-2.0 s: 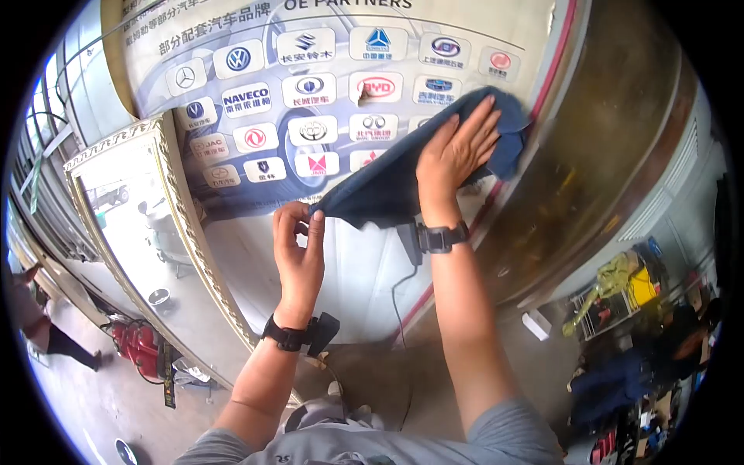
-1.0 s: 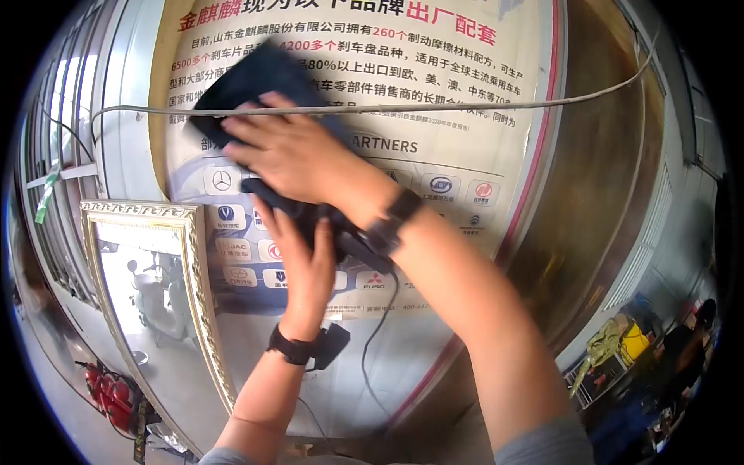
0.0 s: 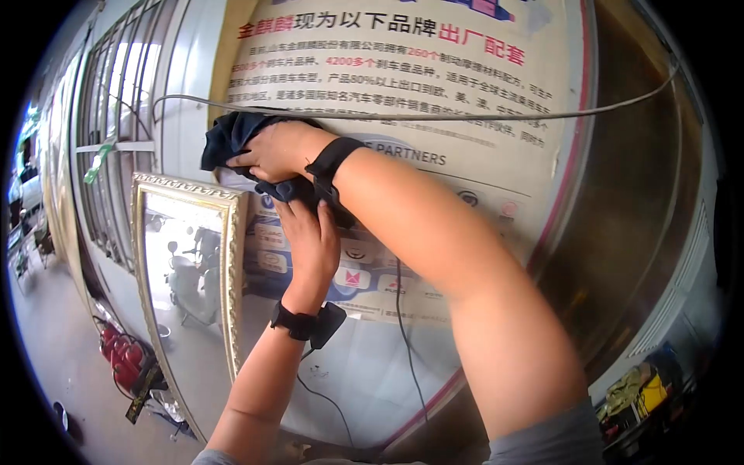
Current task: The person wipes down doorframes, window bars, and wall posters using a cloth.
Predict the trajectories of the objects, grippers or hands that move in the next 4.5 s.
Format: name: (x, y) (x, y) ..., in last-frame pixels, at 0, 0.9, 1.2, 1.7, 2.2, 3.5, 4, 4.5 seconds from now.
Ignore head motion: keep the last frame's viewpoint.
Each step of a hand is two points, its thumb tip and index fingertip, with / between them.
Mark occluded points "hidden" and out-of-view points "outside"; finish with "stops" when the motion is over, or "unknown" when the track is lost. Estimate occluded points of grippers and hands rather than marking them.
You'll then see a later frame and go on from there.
dark blue cloth: (273, 163) (353, 252) (377, 251) (437, 254) (442, 284) (409, 341) (394, 340) (378, 339)
left hand: (328, 202)/(292, 177) (341, 273)/(312, 249) (340, 265)/(313, 238) (404, 277)/(385, 243) (409, 298)/(409, 258) (406, 339)/(391, 312) unknown
right hand: (255, 172)/(236, 160) (365, 268)/(366, 239) (384, 244)/(400, 215) (452, 230)/(469, 201) (467, 265)/(490, 240) (424, 344)/(436, 320) unknown

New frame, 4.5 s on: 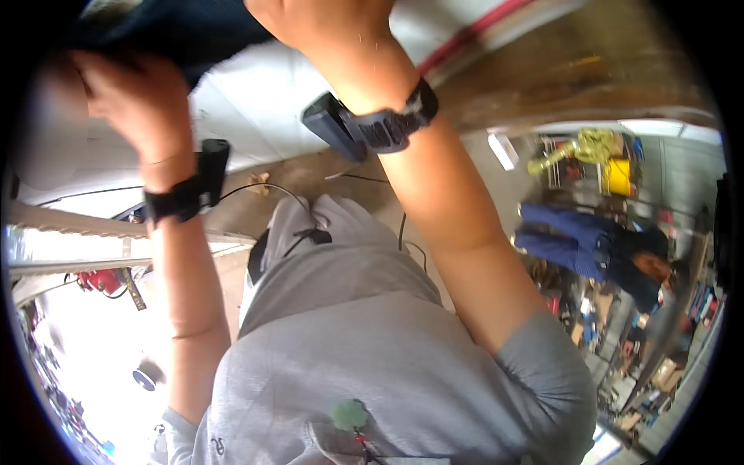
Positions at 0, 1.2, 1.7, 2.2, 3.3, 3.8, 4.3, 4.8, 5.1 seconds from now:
dark blue cloth: (198, 29) (315, 35) (323, 21) (345, 61) (171, 85) (203, 76) (224, 65) (268, 66) (310, 70)
left hand: (145, 37)/(86, 34) (258, 65)/(203, 47) (250, 51)/(182, 27) (288, 83)/(253, 52) (128, 112)/(80, 123) (185, 97)/(137, 80) (188, 79)/(135, 60) (231, 73)/(172, 57) (256, 84)/(207, 64)

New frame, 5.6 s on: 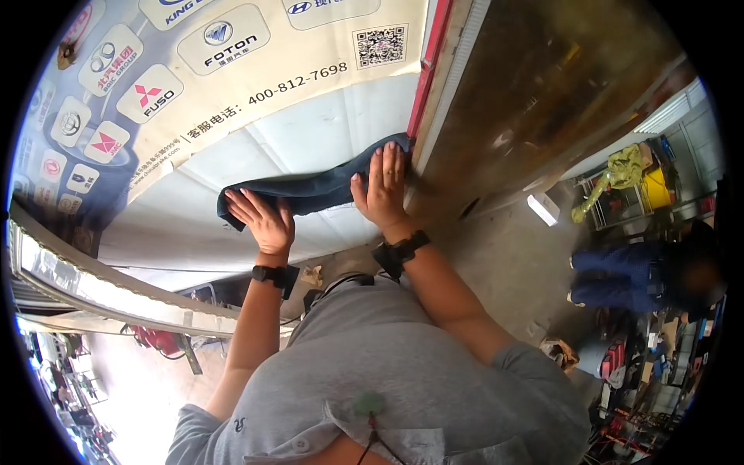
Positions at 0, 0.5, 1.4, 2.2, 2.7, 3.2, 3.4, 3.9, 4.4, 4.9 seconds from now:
dark blue cloth: (320, 192) (319, 192) (274, 178) (268, 200) (303, 191) (368, 161) (376, 161) (386, 157) (398, 110) (383, 149)
left hand: (283, 199)/(241, 187) (276, 204)/(236, 194) (247, 186)/(197, 168) (242, 204)/(203, 195) (279, 195)/(246, 178) (331, 176)/(323, 147) (341, 178)/(335, 142) (360, 174)/(363, 143) (371, 160)/(365, 125) (365, 173)/(361, 140)
right hand: (356, 177)/(377, 149) (350, 177)/(365, 155) (294, 176)/(304, 133) (280, 185)/(265, 168) (327, 167)/(317, 148) (409, 138)/(423, 109) (408, 121)/(421, 90) (406, 127)/(413, 98) (424, 82)/(435, 44) unknown

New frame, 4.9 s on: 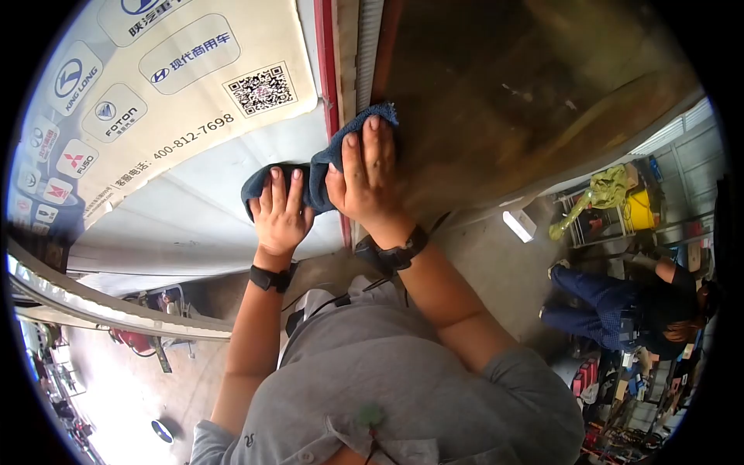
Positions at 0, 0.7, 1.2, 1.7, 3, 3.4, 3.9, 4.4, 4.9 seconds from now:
dark blue cloth: (321, 177) (320, 178) (320, 192) (207, 220) (254, 223) (174, 226) (244, 210) (278, 224) (148, 248)
left hand: (304, 201)/(296, 169) (307, 198)/(293, 169) (299, 209)/(298, 183) (195, 230)/(157, 220) (236, 225)/(215, 202) (149, 228)/(108, 218) (227, 223)/(194, 202) (247, 235)/(254, 213) (145, 259)/(123, 262)

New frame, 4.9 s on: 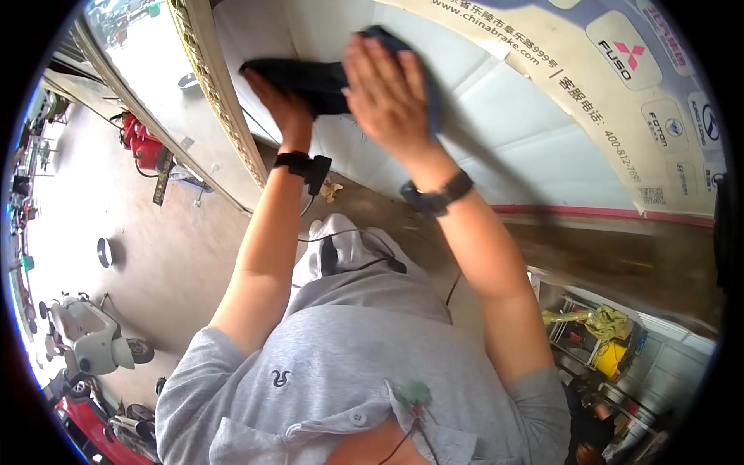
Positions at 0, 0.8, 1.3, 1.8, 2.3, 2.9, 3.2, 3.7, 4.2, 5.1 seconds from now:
dark blue cloth: (337, 86) (521, 172) (564, 210) (584, 217) (566, 209) (539, 205) (624, 228) (592, 213) (577, 195) (525, 169)
left hand: (291, 89)/(258, 70) (482, 155)/(482, 111) (507, 185)/(526, 153) (537, 180)/(560, 155) (517, 180)/(534, 154) (499, 181)/(511, 151) (607, 205)/(629, 158) (535, 170)/(549, 135) (506, 134)/(511, 96) (474, 81)/(477, 36)
right hand: (362, 91)/(354, 58) (553, 190)/(583, 179) (602, 232)/(622, 227) (620, 230)/(654, 236) (593, 223)/(634, 223) (554, 215)/(587, 208) (655, 229)/(686, 235) (625, 223)/(662, 233) (616, 221)/(645, 220) (548, 175)/(581, 167)

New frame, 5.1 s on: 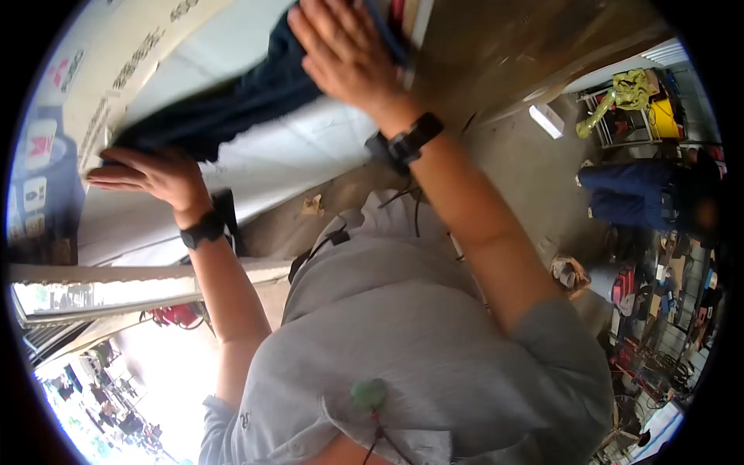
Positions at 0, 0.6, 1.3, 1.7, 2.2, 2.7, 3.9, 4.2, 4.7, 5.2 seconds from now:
dark blue cloth: (256, 95) (273, 125) (259, 112) (238, 102) (199, 23) (219, 24) (285, 76) (208, 93) (232, 79) (203, 94)
left hand: (155, 127)/(100, 149) (235, 155)/(221, 145) (254, 131)/(210, 124) (218, 132)/(161, 134) (143, 89)/(81, 83) (169, 82)/(114, 72) (236, 102)/(192, 95) (181, 122)/(123, 135) (202, 126)/(149, 128) (165, 132)/(114, 145)
right hand: (305, 54)/(288, 15) (321, 113)/(353, 87) (277, 88)/(297, 64) (354, 74)/(356, 55) unknown

